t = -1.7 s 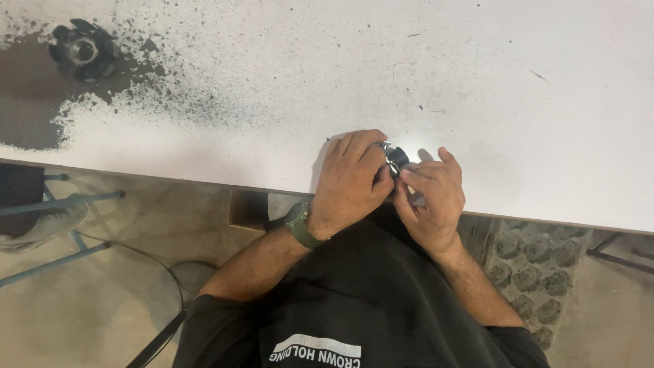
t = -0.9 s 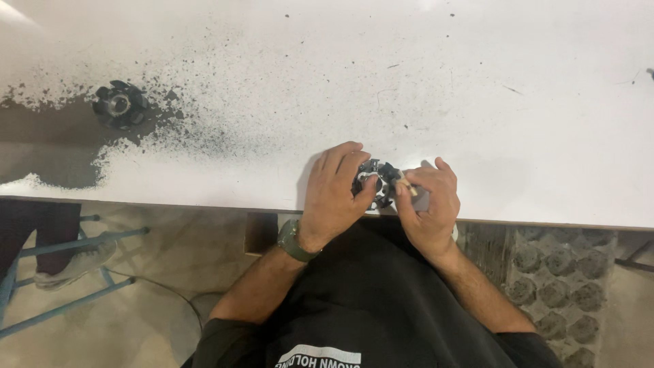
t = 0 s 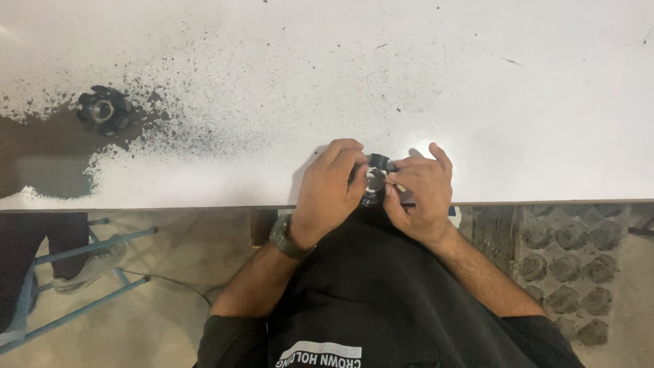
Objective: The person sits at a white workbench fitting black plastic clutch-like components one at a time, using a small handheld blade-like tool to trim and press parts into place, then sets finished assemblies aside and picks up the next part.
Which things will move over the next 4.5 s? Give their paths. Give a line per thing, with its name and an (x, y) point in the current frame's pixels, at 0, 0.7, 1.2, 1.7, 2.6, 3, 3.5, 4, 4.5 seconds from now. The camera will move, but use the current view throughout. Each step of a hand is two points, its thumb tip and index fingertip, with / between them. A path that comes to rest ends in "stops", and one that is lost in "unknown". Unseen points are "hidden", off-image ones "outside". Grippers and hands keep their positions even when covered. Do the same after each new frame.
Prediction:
black segmented ring with metal hub: (372, 180) (372, 182) (370, 183) (371, 179) (544, 87) (612, 77) stops
black segmented ring with metal hub: (103, 110) (103, 110) (103, 110) (103, 110) (103, 110) (130, 108) (326, 145) (377, 180) (376, 175)
small blade with taped handle: (395, 185) (391, 182) (387, 183) (380, 177) (570, 87) (534, 100) (525, 107) (524, 110) (416, 173)
left hand: (364, 168)/(362, 159) (359, 175)/(357, 169) (359, 176)/(356, 169) (357, 178)/(356, 170) (30, 76)/(3, 76) (90, 81)/(94, 82) (348, 164)/(316, 100) (392, 195)/(394, 158) (380, 177)/(373, 162)
right hand: (389, 181)/(393, 177) (385, 181)/(388, 177) (383, 182)/(386, 177) (382, 183)/(383, 174) (566, 106)/(575, 93) (539, 112)/(546, 106) (532, 117)/(539, 109) (527, 120)/(535, 112) (415, 179)/(422, 167)

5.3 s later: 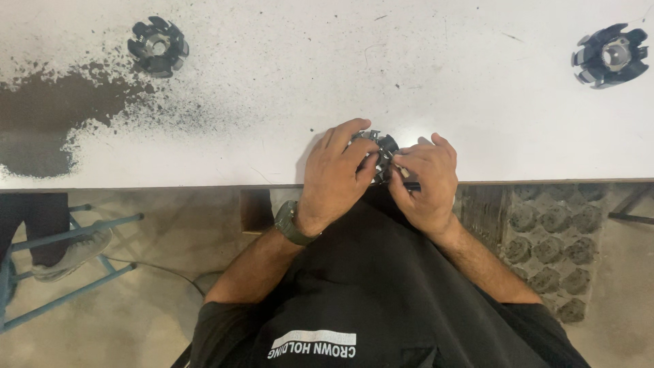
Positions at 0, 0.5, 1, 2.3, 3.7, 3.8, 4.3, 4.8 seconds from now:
black segmented ring with metal hub: (373, 157) (373, 157) (374, 155) (371, 158) (375, 163) (375, 163) (378, 162) (419, 131)
small blade with taped handle: (401, 168) (399, 165) (399, 164) (403, 158) (393, 167) (393, 167) (388, 161) (440, 132)
left hand: (374, 159)/(372, 149) (379, 162)/(375, 153) (373, 155)/(370, 146) (371, 145)/(371, 136) (361, 160)/(360, 151) (361, 161)/(361, 151) (363, 160)/(362, 152) (320, 127)/(312, 118)
right hand: (394, 168)/(398, 157) (392, 163)/(396, 155) (393, 168)/(397, 157) (396, 156)/(402, 147) (388, 167)/(390, 160) (389, 169)/(390, 161) (389, 167)/(387, 162) (433, 133)/(439, 124)

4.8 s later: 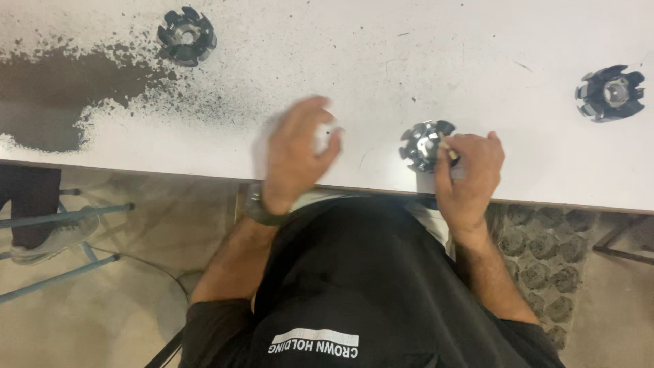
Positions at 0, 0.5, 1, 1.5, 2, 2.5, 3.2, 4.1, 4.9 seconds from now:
black segmented ring with metal hub: (428, 146) (506, 119) stops
black segmented ring with metal hub: (186, 37) (225, 64) (352, 138) (372, 160) (373, 163) (375, 157) (368, 159) (360, 156) (370, 159)
small blade with taped handle: (449, 149) (464, 154) (466, 152) (463, 153) (406, 169) (402, 159) (396, 160) (392, 160) (399, 164)
left hand: (335, 132)/(329, 123) (228, 72)/(160, 34) (364, 168)/(352, 95) (369, 166)/(387, 143) (375, 168)/(376, 152) (374, 156)/(375, 141) (363, 155)/(358, 148) (353, 151)/(349, 149) (365, 158)/(362, 148)
right hand: (441, 150)/(449, 142) (461, 161)/(471, 150) (464, 158)/(474, 148) (461, 158)/(471, 150) (400, 168)/(406, 159) (395, 162)/(404, 148) (388, 163)/(396, 151) (382, 163)/(391, 151) (393, 167)/(403, 154)

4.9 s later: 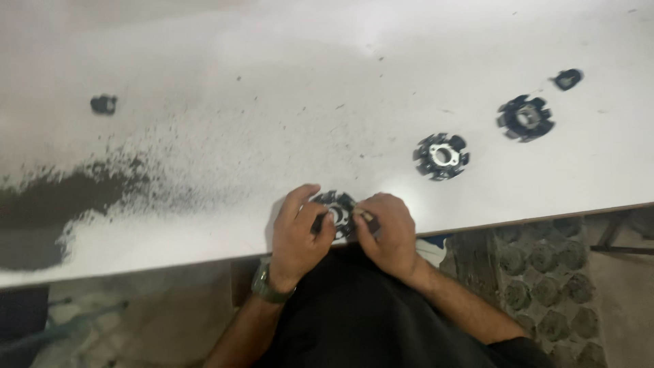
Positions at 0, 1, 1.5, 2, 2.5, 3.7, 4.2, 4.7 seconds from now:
small blade with taped handle: (362, 214) (363, 223) (360, 222) (365, 221) (364, 223) (368, 223) stops
left hand: (330, 215)/(325, 207) (339, 218)/(336, 210) (341, 225)/(338, 214) (338, 218)/(331, 214) (339, 217)/(332, 213) (343, 219)/(338, 211) (342, 222)/(339, 213) (339, 223)/(337, 212)
right hand: (358, 217)/(362, 205) (360, 225)/(360, 215) (358, 223)/(356, 213) (360, 223)/(362, 213) (360, 225)/(359, 214) (364, 226)/(369, 219) stops

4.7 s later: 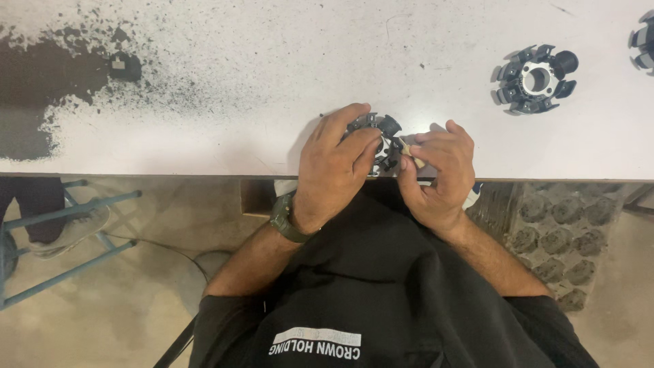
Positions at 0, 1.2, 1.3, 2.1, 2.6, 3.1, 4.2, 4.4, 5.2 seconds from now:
small blade with taped handle: (411, 153) (403, 156) (403, 156) (403, 156) (404, 154) (419, 149) (403, 146) (403, 149) (397, 148)
left hand: (374, 145)/(375, 131) (375, 142)/(372, 132) (376, 143)/(372, 133) (375, 143)/(372, 133) (374, 146)/(371, 136) (368, 142)/(368, 125) (368, 138)/(366, 126) (369, 139)/(366, 127) (351, 131)/(348, 123)
right hand: (405, 154)/(416, 150) (398, 156)/(404, 152) (397, 156)/(403, 150) (396, 156)/(402, 150) (397, 154)/(403, 146) (411, 151)/(420, 142) (402, 153)/(406, 146) (401, 153)/(405, 147) (392, 154)/(400, 146)

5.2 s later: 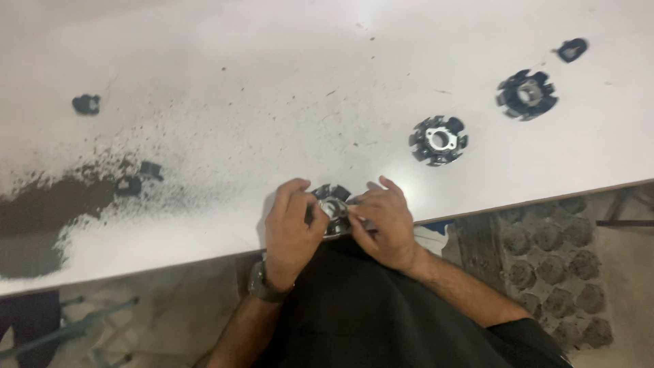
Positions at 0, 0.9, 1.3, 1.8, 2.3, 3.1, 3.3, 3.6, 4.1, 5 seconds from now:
small blade with taped handle: (355, 212) (361, 183) (353, 183) (350, 184) (350, 185) (351, 188) (359, 212) (351, 218) stops
left hand: (314, 205)/(310, 200) (340, 226)/(317, 187) (326, 204)/(324, 195) (314, 207)/(311, 199) (326, 207)/(323, 200) (323, 200)/(322, 193) (321, 202)/(321, 195) (323, 205)/(323, 198) (326, 207)/(324, 200) (325, 214)/(320, 203)
right hand: (353, 217)/(356, 209) (355, 215)/(359, 193) (347, 218)/(352, 192) (344, 221)/(348, 194) (344, 221)/(347, 194) (348, 217)/(352, 198) (356, 219)/(360, 207) (347, 223)/(349, 213) stops

